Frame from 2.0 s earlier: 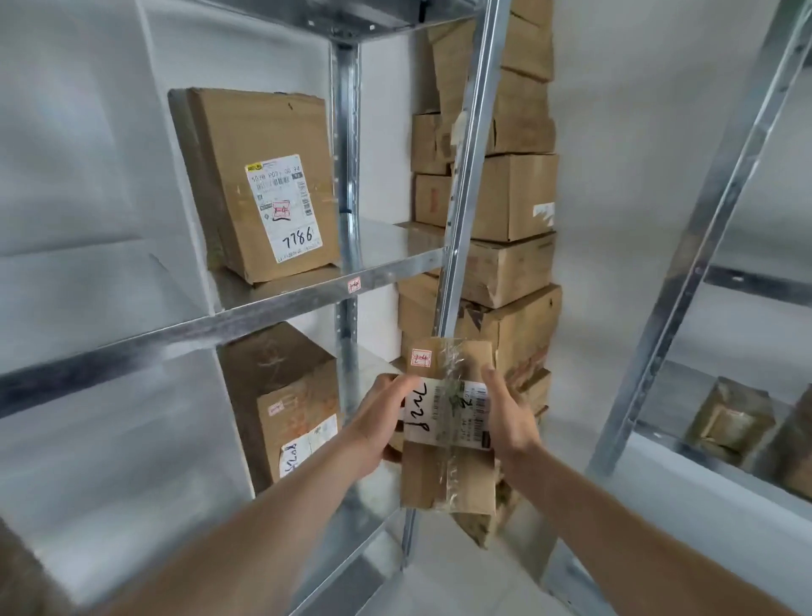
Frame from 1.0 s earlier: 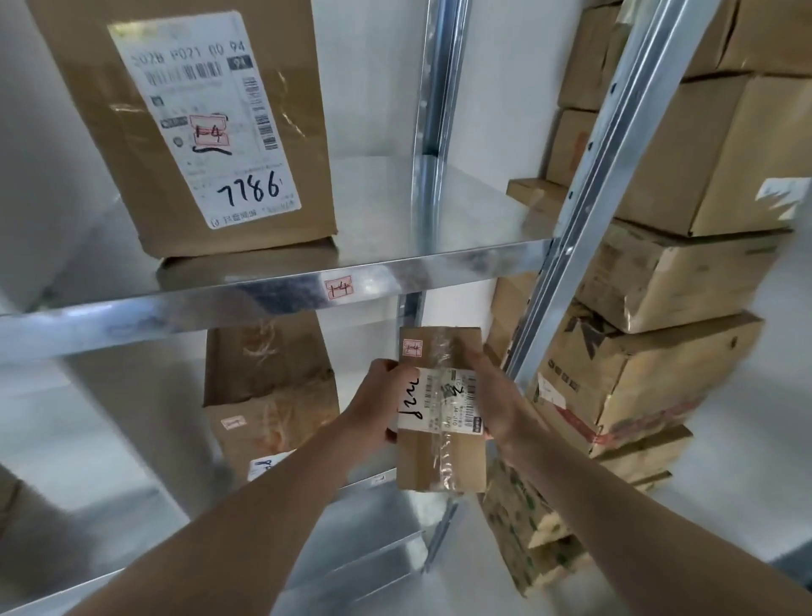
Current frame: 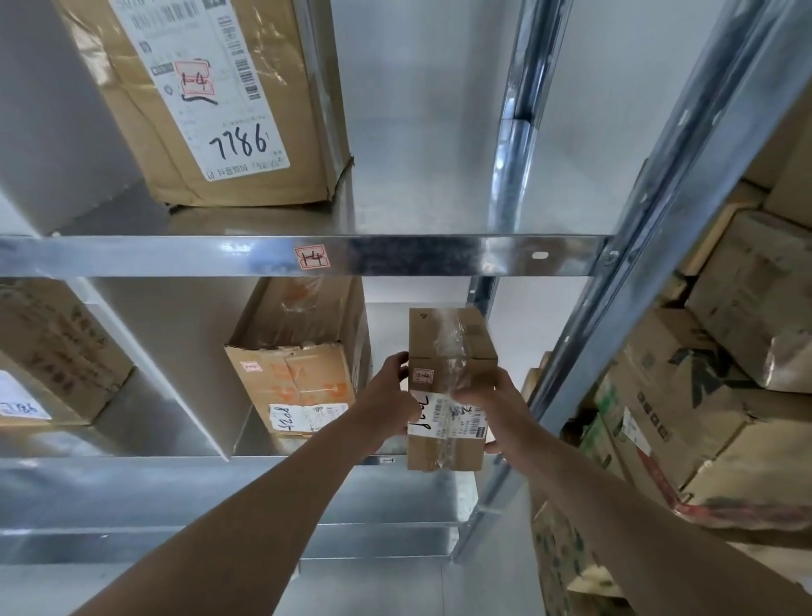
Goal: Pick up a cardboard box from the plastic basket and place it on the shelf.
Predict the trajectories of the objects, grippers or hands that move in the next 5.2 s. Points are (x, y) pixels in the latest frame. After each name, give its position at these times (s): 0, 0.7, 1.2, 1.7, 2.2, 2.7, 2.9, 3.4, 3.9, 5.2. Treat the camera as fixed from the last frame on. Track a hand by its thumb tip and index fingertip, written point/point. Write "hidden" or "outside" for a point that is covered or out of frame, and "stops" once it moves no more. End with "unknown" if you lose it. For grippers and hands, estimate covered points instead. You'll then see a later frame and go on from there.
narrow cardboard box with clear tape: (449, 387) (445, 373) (449, 363) (452, 364) (457, 360) (452, 364) (452, 364) (452, 364) hidden hidden
left hand: (409, 422)/(419, 360) (411, 404)/(415, 342) (413, 386)/(412, 328) (411, 393)/(412, 335) (419, 410)/(401, 346) (361, 505)/(351, 405) (311, 547)/(284, 443) outside outside outside
right hand: (449, 399)/(463, 379) (440, 407)/(454, 363) (443, 398)/(453, 357) (446, 404)/(454, 365) (435, 410)/(481, 361) (425, 495)/(452, 443) (344, 525)/(388, 449) outside/(26, 509) outside outside

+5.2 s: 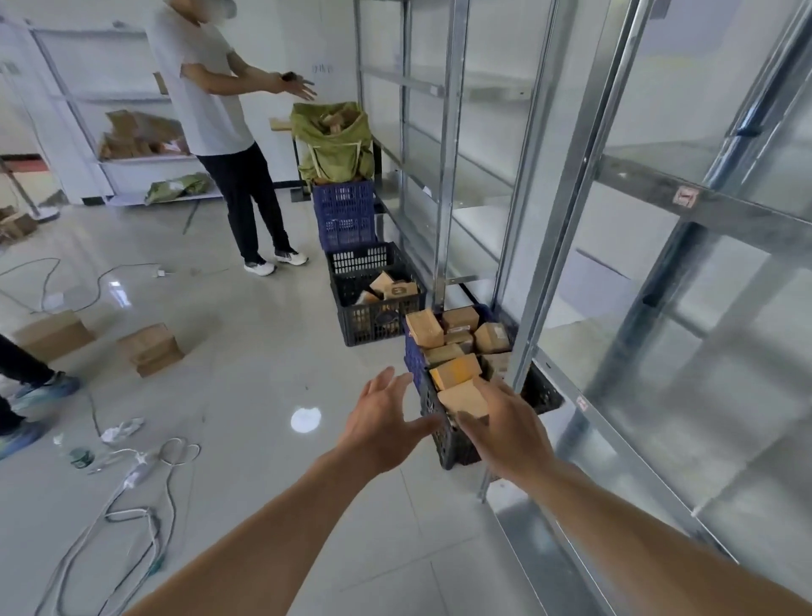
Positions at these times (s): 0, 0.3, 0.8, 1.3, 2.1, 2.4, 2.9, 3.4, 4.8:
small cardboard box with orange tape: (455, 372) (455, 372) (455, 372) (455, 372) (456, 369) (454, 374) (466, 352) (460, 367) (474, 352)
left hand: (442, 411)/(409, 367) (407, 316)/(392, 297) (414, 252)/(405, 243) (448, 251)/(444, 241) (467, 336)/(466, 341) (469, 343)/(468, 349) (472, 327)/(463, 338) (456, 343)/(453, 341) (466, 331)/(463, 330)
right hand: (448, 404)/(470, 388) (431, 323)/(445, 312) (437, 262)/(442, 269) (473, 251)/(476, 258) (478, 342)/(487, 354) (480, 346)/(485, 359) (471, 328)/(469, 331) (468, 351)/(476, 355) (475, 343)/(480, 353)

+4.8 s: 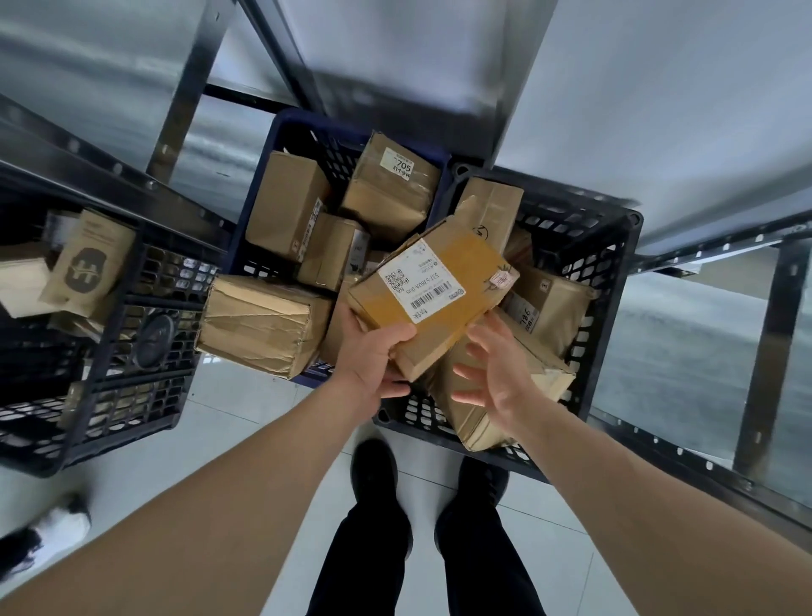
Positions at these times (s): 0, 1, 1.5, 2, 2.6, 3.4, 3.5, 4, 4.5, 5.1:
small cardboard box with orange tape: (431, 293) (497, 234) hidden hidden hidden hidden hidden hidden hidden hidden
left hand: (423, 330)/(383, 303) (325, 71)/(437, 164) unknown
right hand: (463, 326)/(476, 313) (633, 252)/(595, 155) unknown

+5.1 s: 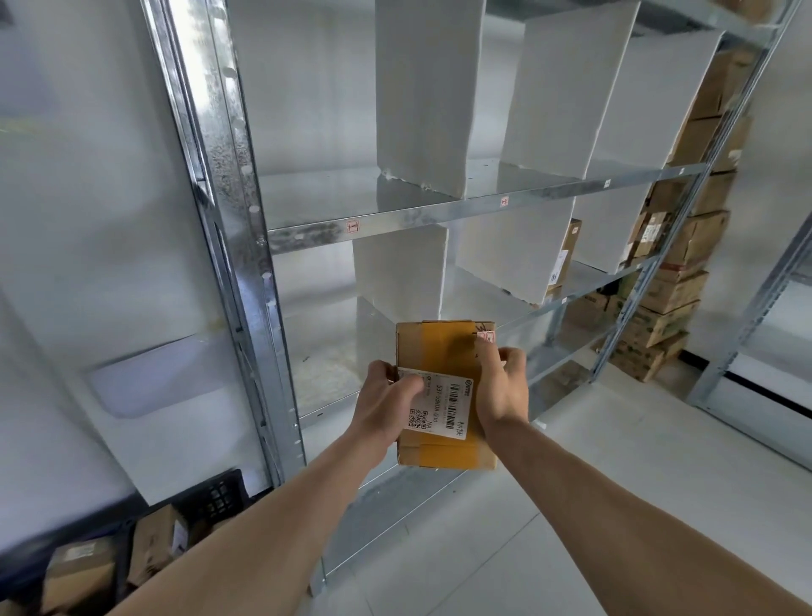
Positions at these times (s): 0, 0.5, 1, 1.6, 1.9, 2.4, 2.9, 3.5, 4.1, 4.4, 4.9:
small cardboard box with orange tape: (445, 395) (453, 403) (506, 383) (645, 312) (681, 295) (683, 257) (695, 243) (753, 208) (774, 137) (750, 126) (718, 133)
left hand: (422, 380)/(410, 378) (431, 390)/(420, 383) (487, 372)/(472, 363) (633, 305)/(613, 302) (670, 287)/(651, 283) (665, 253)/(657, 252) (688, 236)/(673, 238) (748, 205)/(736, 204) (760, 140)/(754, 134) (736, 129)/(736, 118) (712, 141)/(705, 129)
right hand: (480, 338)/(486, 351) (500, 343)/(499, 371) (557, 338)/(544, 353) (690, 293)/(669, 298) (720, 276)/(702, 284) (711, 241)/(706, 246) (719, 229)/(711, 237) (776, 196)/(764, 201) (793, 129)/(785, 128) (769, 116)/(756, 116) (729, 131)/(715, 127)

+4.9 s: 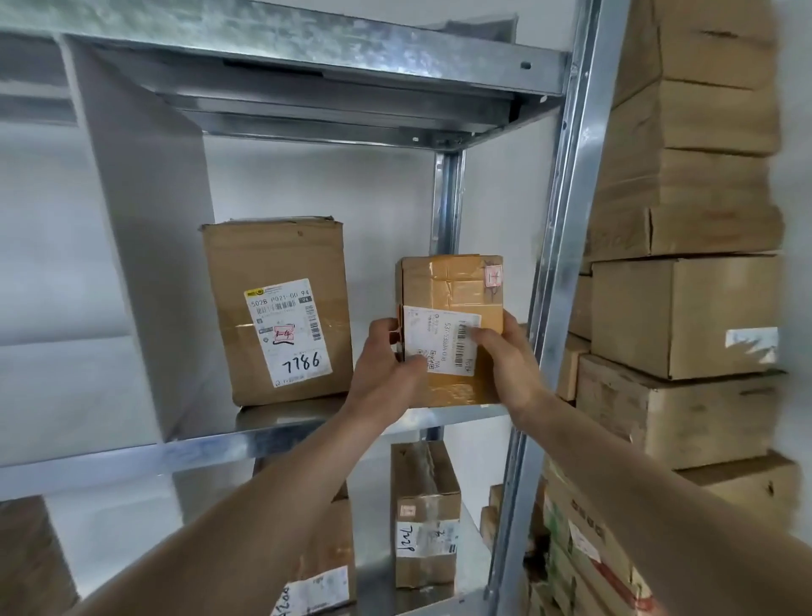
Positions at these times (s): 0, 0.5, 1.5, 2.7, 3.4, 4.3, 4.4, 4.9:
left hand: (420, 353)/(405, 317) (416, 342)/(405, 321) (428, 370)/(396, 327) outside unknown
right hand: (471, 328)/(471, 305) (465, 320)/(467, 305) (479, 334)/(507, 307) outside unknown

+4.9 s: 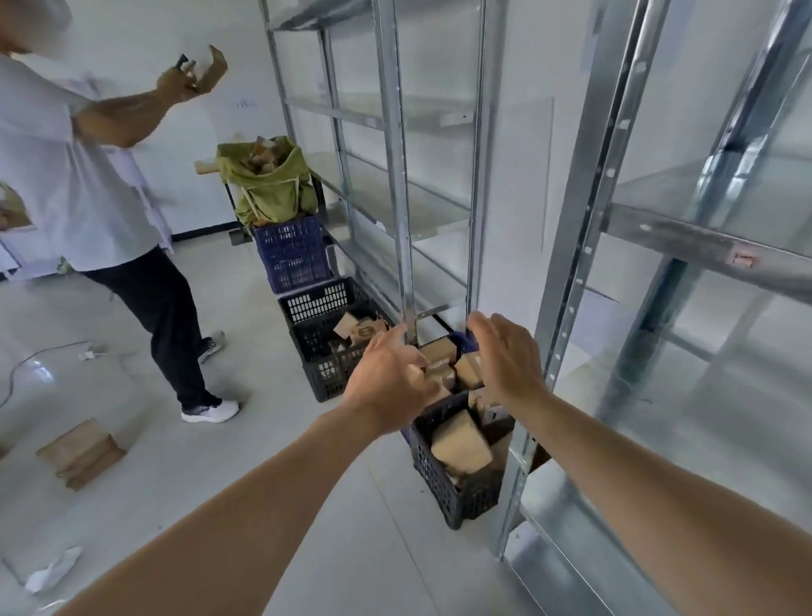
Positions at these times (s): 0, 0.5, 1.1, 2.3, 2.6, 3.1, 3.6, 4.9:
larger brown cardboard box marked 7786: (461, 443) (461, 443) (461, 443) (458, 439) (454, 427) (441, 429) stops
left hand: (436, 378)/(428, 359) (406, 289)/(396, 265) (447, 299)/(451, 288) (465, 419)/(464, 417) (459, 393)/(453, 393) (438, 390)/(438, 396) (435, 385)/(435, 388) (448, 389)/(441, 403)
right hand: (477, 315)/(486, 354) (435, 255)/(452, 243) (481, 297)/(504, 296) (476, 426)/(496, 442) (480, 402)/(480, 404) (459, 406)/(464, 427) (464, 406)/(479, 418) (447, 393)/(470, 410)

